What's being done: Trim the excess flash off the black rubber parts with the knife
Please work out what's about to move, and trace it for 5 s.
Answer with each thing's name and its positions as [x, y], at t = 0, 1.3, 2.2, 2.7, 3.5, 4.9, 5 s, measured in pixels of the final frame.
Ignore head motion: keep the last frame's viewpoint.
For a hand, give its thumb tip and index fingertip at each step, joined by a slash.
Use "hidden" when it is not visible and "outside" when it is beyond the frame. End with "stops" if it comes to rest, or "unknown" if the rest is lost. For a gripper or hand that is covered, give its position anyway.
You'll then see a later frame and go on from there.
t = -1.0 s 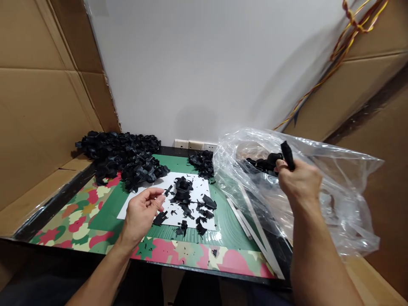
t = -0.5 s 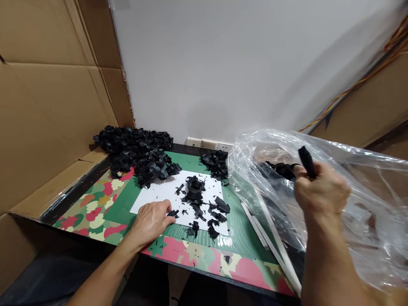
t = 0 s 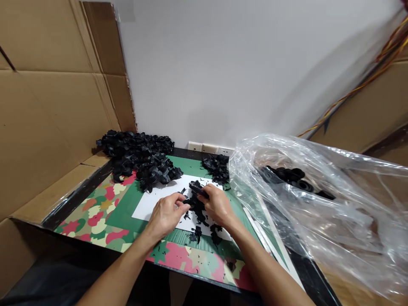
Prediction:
black-handled knife: [201, 193] [235, 188] [199, 200] [199, 201] [220, 190] [214, 209] [205, 214]
black rubber part: [188, 202] [185, 200] [192, 200] [191, 198] [185, 201] [192, 212] [191, 212]
left hand: [187, 205]/[187, 200] [186, 200]/[180, 196] [202, 203]/[189, 196] [199, 201]/[189, 194] [189, 201]/[180, 196] [190, 218]/[188, 201] [188, 218]/[188, 201]
right hand: [200, 196]/[201, 201] [231, 192]/[233, 198] [202, 203]/[197, 204] [201, 203]/[199, 204] [218, 190]/[215, 190] [206, 209]/[205, 217] [202, 215]/[198, 219]

